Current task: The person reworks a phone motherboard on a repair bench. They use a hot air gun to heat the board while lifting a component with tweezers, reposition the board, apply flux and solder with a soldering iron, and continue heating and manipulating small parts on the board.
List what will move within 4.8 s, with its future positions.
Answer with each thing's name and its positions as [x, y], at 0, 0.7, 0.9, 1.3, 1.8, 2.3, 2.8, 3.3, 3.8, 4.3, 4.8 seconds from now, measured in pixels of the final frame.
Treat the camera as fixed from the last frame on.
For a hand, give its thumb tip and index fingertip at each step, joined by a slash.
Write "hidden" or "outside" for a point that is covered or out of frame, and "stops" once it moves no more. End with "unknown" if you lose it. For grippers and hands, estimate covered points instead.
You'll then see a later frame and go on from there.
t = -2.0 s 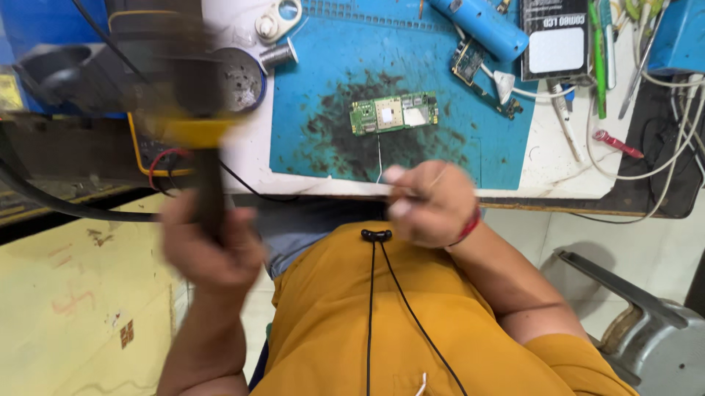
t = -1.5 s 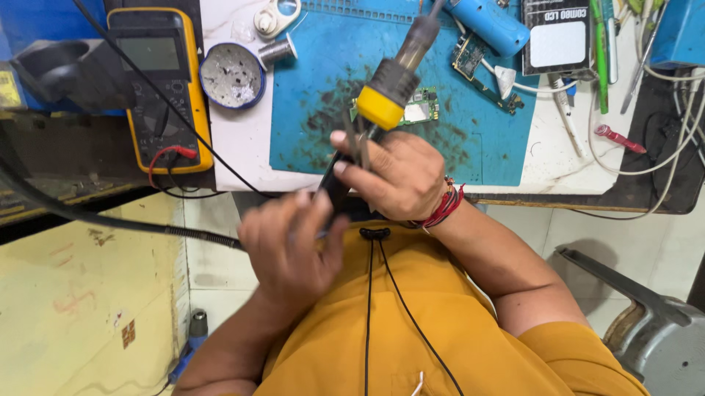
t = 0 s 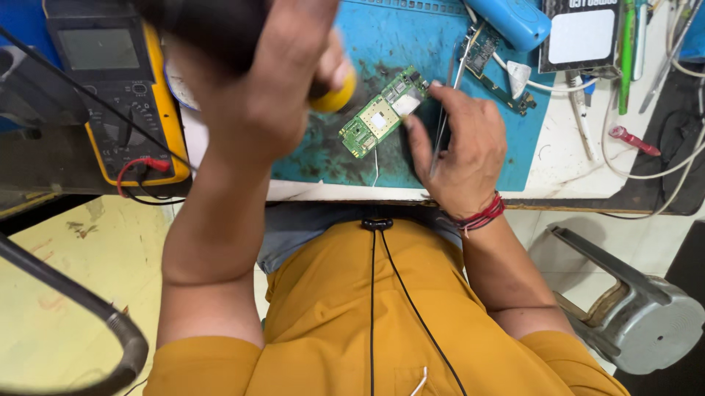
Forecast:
black and yellow hot air gun: [297, 66] [340, 72] [337, 71] [342, 71] [343, 73] [343, 73] [343, 74] [169, 158] [118, 250] [125, 242] [158, 221]
metal tweezers: [444, 119] [453, 157] [451, 155] [461, 152] [437, 153] [437, 151] [437, 152] [394, 151] [344, 111] [303, 112] [318, 111]
left hand: outside/[321, 30] outside/[337, 26] outside/[334, 34] outside/[345, 23] outside/[343, 38] outside/[344, 31] outside/[339, 40] [83, 241]/[94, 252] outside/[79, 386] outside outside/[75, 372]
right hand: [412, 122]/[436, 92] [431, 139]/[446, 127] [430, 145]/[441, 129] [443, 143]/[453, 131] [418, 146]/[426, 135] [415, 145]/[424, 132] [415, 144]/[424, 131] [376, 147]/[380, 133] [309, 107]/[307, 82] [277, 115]/[280, 91] [289, 117]/[289, 90]

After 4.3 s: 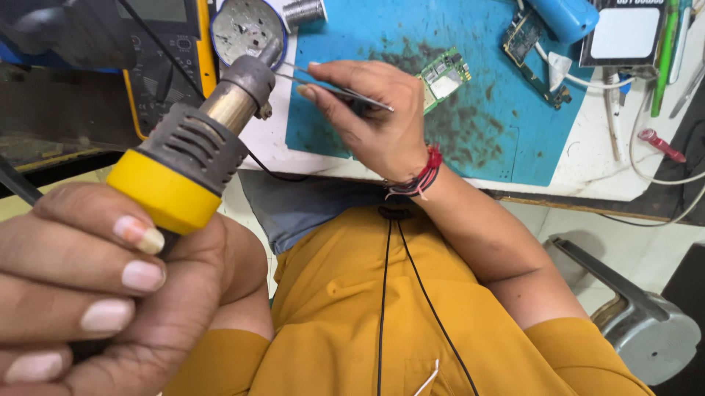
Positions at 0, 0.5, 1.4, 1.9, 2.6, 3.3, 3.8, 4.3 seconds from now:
black and yellow hot air gun: [163, 192] [187, 182] [179, 197] [178, 202] [286, 102] [372, 18] stops
metal tweezers: [336, 89] [351, 90] [352, 106] [340, 97] [484, 150] [460, 156] stops
left hand: outside/[34, 354] outside/[96, 323] [27, 384]/[103, 330] outside/[78, 340] [360, 46]/[336, 76] [442, 0]/[424, 49] outside/[438, 49] outside/[445, 47]
right hand: [310, 90]/[316, 66] [321, 94]/[325, 66] [333, 105]/[336, 89] [316, 96]/[320, 73] [467, 142]/[479, 134] [444, 143]/[452, 136] stops

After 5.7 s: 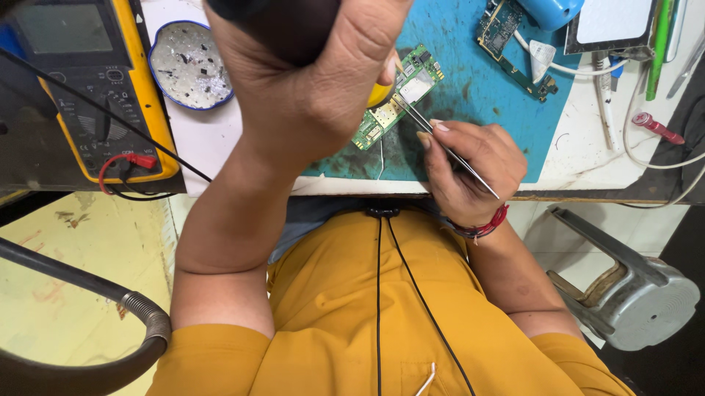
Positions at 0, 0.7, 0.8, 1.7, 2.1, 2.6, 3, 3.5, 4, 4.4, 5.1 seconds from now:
black and yellow hot air gun: [303, 31] [323, 34] [324, 34] [217, 93] [245, 192] [157, 274] [137, 298] [224, 251] [234, 244] [204, 268] [150, 286]
metal tweezers: [448, 148] [445, 156] [445, 157] [450, 147] [451, 143] [413, 139] [316, 107] [466, 127] [451, 129] [378, 116] [511, 71]
left hand: outside/[392, 31] [420, 6]/[404, 49] [421, 5]/[405, 48] [290, 25]/[299, 46] [33, 327]/[107, 280] outside/[63, 388] [152, 344]/[96, 367] [68, 382]/[115, 339] [87, 355]/[124, 324] outside/[87, 366] outside/[76, 392]
right hand: [430, 135]/[441, 129] [424, 140]/[434, 137] [424, 140]/[434, 137] [430, 134]/[443, 130] [431, 129]/[442, 126] [391, 128]/[401, 122] [288, 104]/[286, 87] [444, 113]/[456, 107] [432, 118]/[442, 114] [354, 113]/[362, 101] [487, 71]/[498, 47]

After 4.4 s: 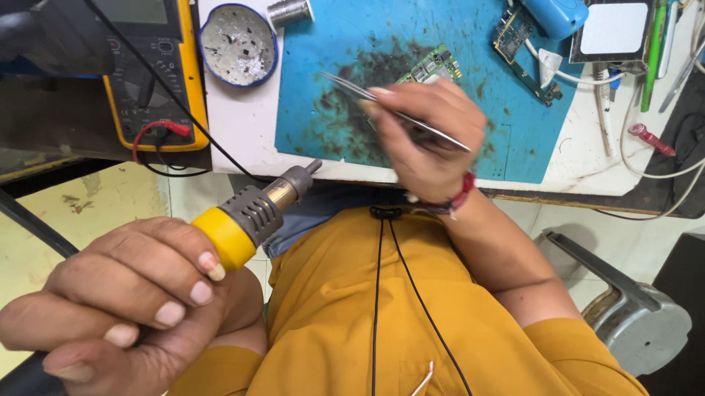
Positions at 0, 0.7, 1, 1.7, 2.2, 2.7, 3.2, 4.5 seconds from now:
black and yellow hot air gun: [224, 240] [159, 265] [164, 255] [128, 287] [171, 260] [340, 100] [349, 69] [375, 84]
metal tweezers: [397, 111] [520, 78] [516, 94] [330, 95] [477, 83] [499, 148] [475, 111] [451, 175]
left hand: [47, 369]/[102, 323] [76, 386]/[75, 365] [110, 385]/[87, 361] [98, 392]/[62, 384] [105, 371]/[53, 365] [212, 88]/[222, 140] outside/[328, 39] outside/[403, 42]
right hand: [374, 108]/[383, 95] [499, 77]/[509, 57] [522, 97]/[520, 82] [324, 92]/[306, 83] [447, 81]/[459, 63] [479, 143]/[479, 128] [459, 123]/[464, 93] [436, 175]/[444, 159]

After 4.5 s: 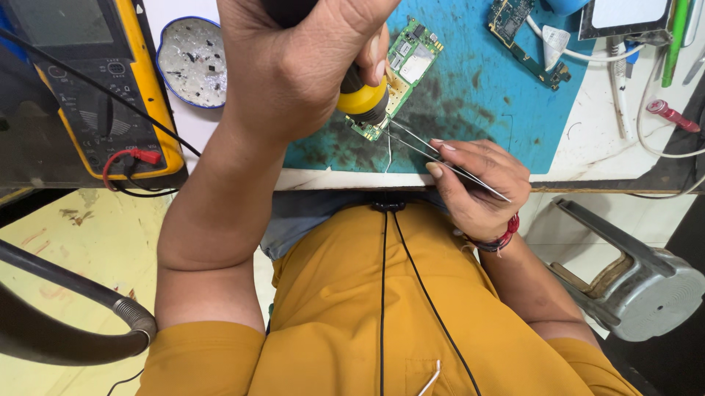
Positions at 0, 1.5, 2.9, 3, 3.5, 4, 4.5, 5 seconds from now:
left hand: outside/[382, 36] outside/[376, 39] outside/[363, 32] outside/[361, 32] outside/[360, 30] outside/[359, 25] outside/[363, 29] outside/[365, 33]
right hand: [435, 164]/[443, 148] [428, 162]/[437, 152] [427, 159]/[437, 146] stops

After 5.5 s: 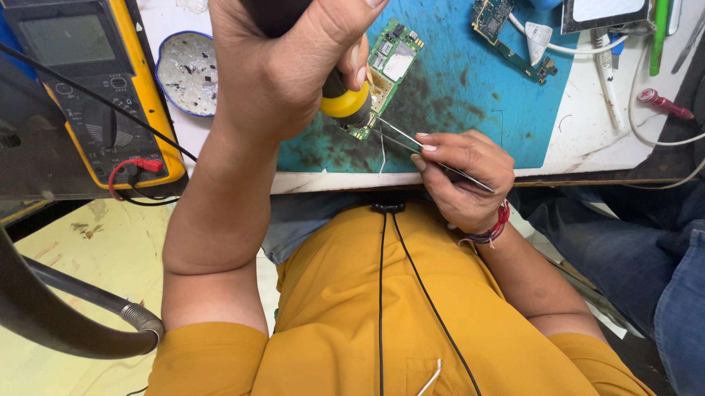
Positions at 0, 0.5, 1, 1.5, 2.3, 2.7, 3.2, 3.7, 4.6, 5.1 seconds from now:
black and yellow hot air gun: [338, 91] [333, 89] [321, 82] [239, 117] [55, 229] outside outside outside stops
metal tweezers: [435, 156] [434, 157] [434, 159] [449, 147] [497, 115] [494, 114] [491, 117] [491, 122] [517, 118] [507, 123]
green phone motherboard: [380, 78] [380, 78] [380, 78] [380, 78] [380, 78] [380, 78] [380, 78] [380, 78] [395, 88] [378, 96]
small metal connector: hidden hidden [367, 122] [386, 110] [445, 67] stops
left hand: outside/[365, 32] outside/[350, 40] outside/[310, 36] [70, 127]/[124, 135] outside/[16, 297] outside outside/[37, 130] [184, 154]/[204, 153] [369, 83]/[412, 37] [362, 116]/[343, 66]
right hand: [419, 156]/[428, 148] [419, 157]/[427, 149] [419, 159]/[426, 152] [439, 149]/[451, 139] [485, 112]/[497, 101] [482, 110]/[494, 98] [478, 113]/[490, 103] [475, 120]/[492, 106] [509, 119]/[525, 107] [496, 122]/[512, 111]

